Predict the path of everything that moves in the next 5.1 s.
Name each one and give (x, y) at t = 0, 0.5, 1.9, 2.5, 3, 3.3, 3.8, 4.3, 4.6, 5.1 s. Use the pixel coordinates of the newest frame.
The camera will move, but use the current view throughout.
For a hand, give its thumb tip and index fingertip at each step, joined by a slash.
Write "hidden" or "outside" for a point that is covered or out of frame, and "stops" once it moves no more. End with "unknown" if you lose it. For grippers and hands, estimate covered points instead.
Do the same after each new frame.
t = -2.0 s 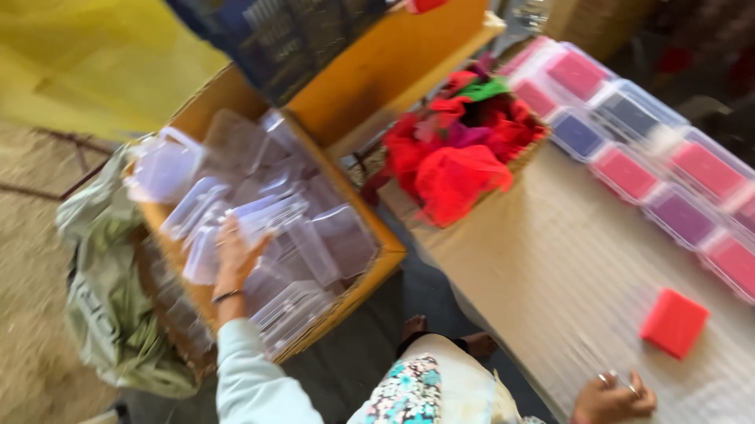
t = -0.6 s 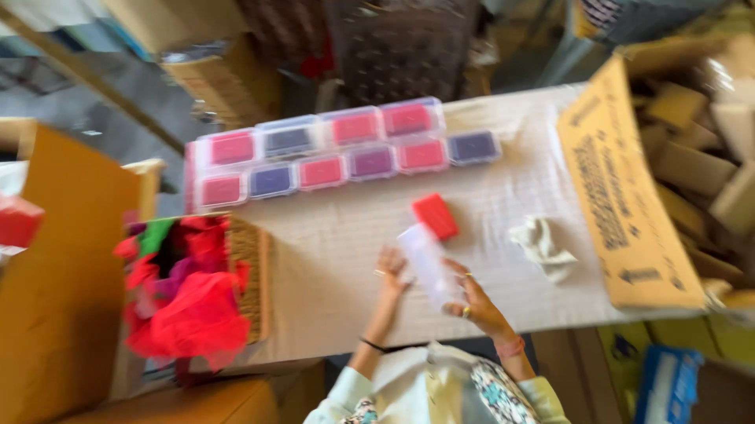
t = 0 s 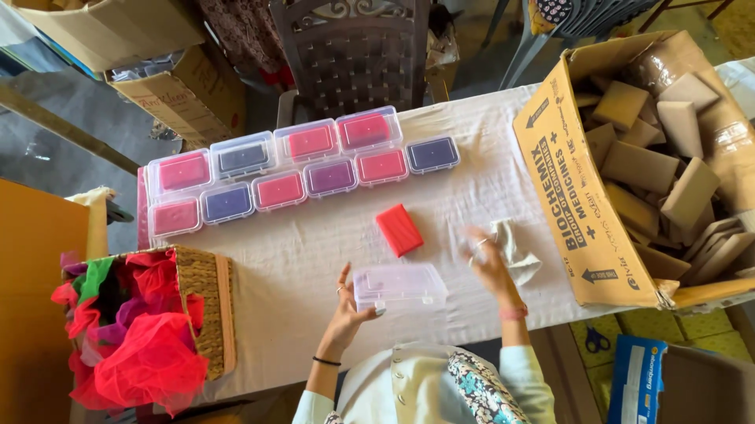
clear plastic hinged box: (399, 286) (391, 274) (393, 296) (379, 284) (361, 255) (394, 270) (369, 263) (371, 269) (383, 272) (359, 267)
white wiping cloth: (511, 251) (407, 266) (395, 270) (369, 268) (374, 253) (380, 263) (379, 258) (387, 268) (386, 264) (372, 271)
left hand: (378, 308)/(353, 266) (400, 308)/(358, 254) (395, 297)/(355, 267) (385, 290)/(366, 265) (347, 265)/(339, 251) (362, 270)/(342, 248) (338, 270)/(325, 254) (342, 273)/(328, 250) (352, 276)/(337, 257) (368, 282)/(324, 249)
right hand: (462, 257)/(468, 230) (421, 265)/(415, 251) (407, 258)/(396, 254) (396, 264)/(385, 253) (374, 283)/(377, 270) (382, 273)/(375, 251) (370, 292)/(359, 270) (403, 261)/(403, 241) (382, 285)/(373, 259) (383, 291)/(378, 267)

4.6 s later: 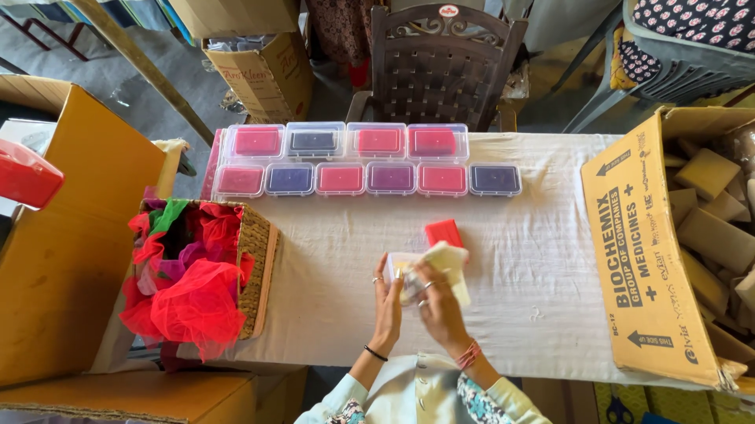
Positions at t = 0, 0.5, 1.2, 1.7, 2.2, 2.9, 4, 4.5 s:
clear plastic hinged box: (422, 279) (401, 269) (410, 275) (398, 277) (432, 285) (444, 315) (435, 282) (437, 271)
white wiping cloth: (439, 269) (422, 273) (419, 270) (418, 274) (467, 269) (499, 270) (465, 241) (432, 246)
left hand: (394, 276)/(381, 254) (409, 284)/(372, 244) (430, 304)/(384, 253) (399, 275)/(373, 260) (413, 314)/(394, 263) (411, 298)/(415, 294) (412, 279)/(423, 271) (407, 270)/(418, 267)
right hand: (422, 291)/(419, 264) (421, 297)/(420, 272) (422, 289)/(416, 267) (427, 284)/(424, 266) (479, 262)/(470, 265) (518, 264)/(517, 258) (453, 267)/(452, 248) (429, 283)/(422, 264)

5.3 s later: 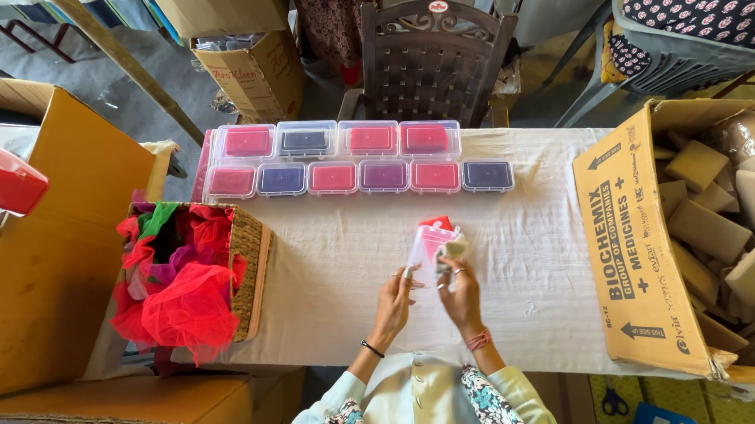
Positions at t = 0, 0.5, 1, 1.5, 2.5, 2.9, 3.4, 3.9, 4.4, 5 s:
clear plastic hinged box: (432, 278) (418, 262) (416, 259) (427, 259) (442, 269) (432, 255) (434, 255) (434, 257) (428, 247) (434, 245)
white wiping cloth: (452, 251) (436, 266) (425, 288) (413, 282) (418, 288) (435, 272) (442, 268) (417, 304) (415, 299) (419, 282)
left hand: (408, 274)/(419, 267) (384, 263)/(396, 251) (382, 260)/(396, 250) (398, 265)/(404, 258) (402, 263)/(413, 259) (395, 256)/(408, 251) (398, 256)/(411, 253) (403, 261)/(407, 256) (389, 252)/(405, 246) (402, 265)/(404, 250)
right hand: (445, 275)/(443, 258) (428, 290)/(423, 282) (419, 300)/(415, 284) (412, 306)/(404, 291) (412, 296)/(410, 282) (432, 294)/(428, 268) (437, 286)/(431, 274) (415, 308)/(408, 301) (416, 309)/(410, 301) (426, 288)/(416, 279)

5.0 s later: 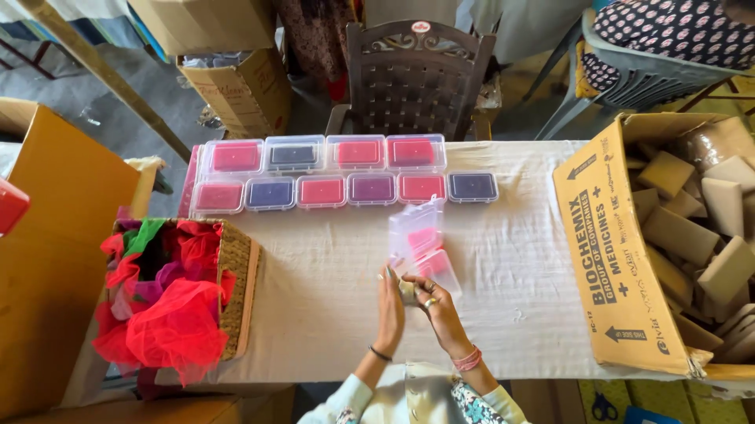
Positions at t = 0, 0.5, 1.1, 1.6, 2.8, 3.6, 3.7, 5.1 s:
clear plastic hinged box: (422, 253) (428, 297) (410, 273) (404, 276) (420, 283) (422, 298) (420, 298) (397, 277)
white wiping cloth: (409, 291) (445, 305) (463, 259) hidden (424, 279) (468, 271) (434, 268) (414, 269)
left hand: (391, 275)/(394, 260) (378, 278)/(369, 275) (379, 278)/(390, 264) (377, 277)/(403, 272) (384, 280)/(405, 294) (381, 279)/(406, 279) (384, 280)/(406, 285) (364, 275)/(387, 279)
right hand: (416, 296)/(406, 288) (444, 299)/(440, 291) (443, 290)/(442, 270) (425, 286)/(425, 264) (423, 298)/(410, 270) (477, 285)/(477, 262) (446, 286)/(445, 263) (412, 299)/(406, 273)

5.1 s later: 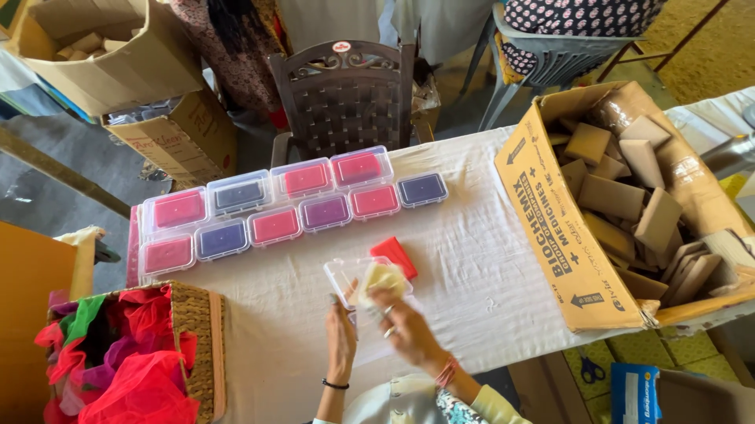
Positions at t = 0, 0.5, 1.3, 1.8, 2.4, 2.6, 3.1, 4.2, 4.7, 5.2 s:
clear plastic hinged box: (368, 294) (381, 300) (381, 309) (383, 297) (361, 294) (363, 302) (322, 280) (290, 297) (341, 298) (332, 309)
white wiping cloth: (381, 284) (376, 283) (374, 275) (365, 298) (338, 313) (359, 311) (337, 280) (430, 268) (462, 278) (462, 278)
left hand: (334, 300)/(359, 298) (347, 305)/(361, 320) (375, 304)/(379, 310) (337, 293)/(360, 277) (313, 298)/(342, 285) (320, 305)/(340, 296) (284, 303)/(302, 283) (328, 314)/(309, 307) (365, 320)/(338, 297) (390, 245)/(386, 228)
right hand: (384, 314)/(373, 290) (377, 314)/(365, 286) (391, 306)/(375, 275) (378, 324)/(370, 300) (365, 356)/(350, 328) (368, 360)/(358, 327) (360, 326)/(345, 295) (442, 284)/(452, 268) (403, 270)/(423, 252) (398, 272)/(409, 269)

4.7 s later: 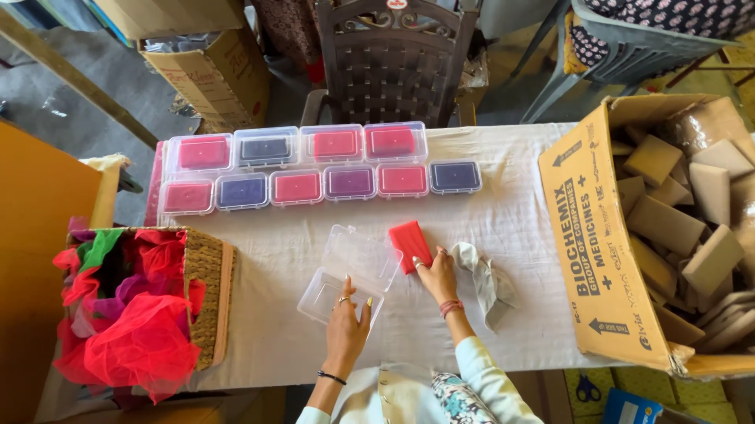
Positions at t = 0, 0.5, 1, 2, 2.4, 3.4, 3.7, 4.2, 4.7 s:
clear plastic hinged box: (349, 280) (339, 291) (339, 291) (339, 291) (376, 271) (388, 266) (388, 266) (388, 266) (396, 286)
red fabric-wrapped block: (410, 246) (410, 251) (429, 249) (427, 291) (434, 284) (397, 284) stops
left hand: (370, 304)/(346, 277) (406, 230)/(405, 212) (420, 237)/(411, 224) (336, 284)/(314, 268) (344, 305)/(336, 290) (385, 308)/(385, 276) (382, 302)/(384, 274) (340, 253)/(338, 239) (392, 321)/(384, 280)
right hand: (415, 258)/(438, 243) (410, 259)/(421, 257) (436, 257)/(443, 248) (444, 296)/(438, 280) (454, 291)/(451, 275) (410, 282)/(416, 268) (407, 287)/(415, 269) (443, 269)/(448, 261) (429, 292)/(430, 263)

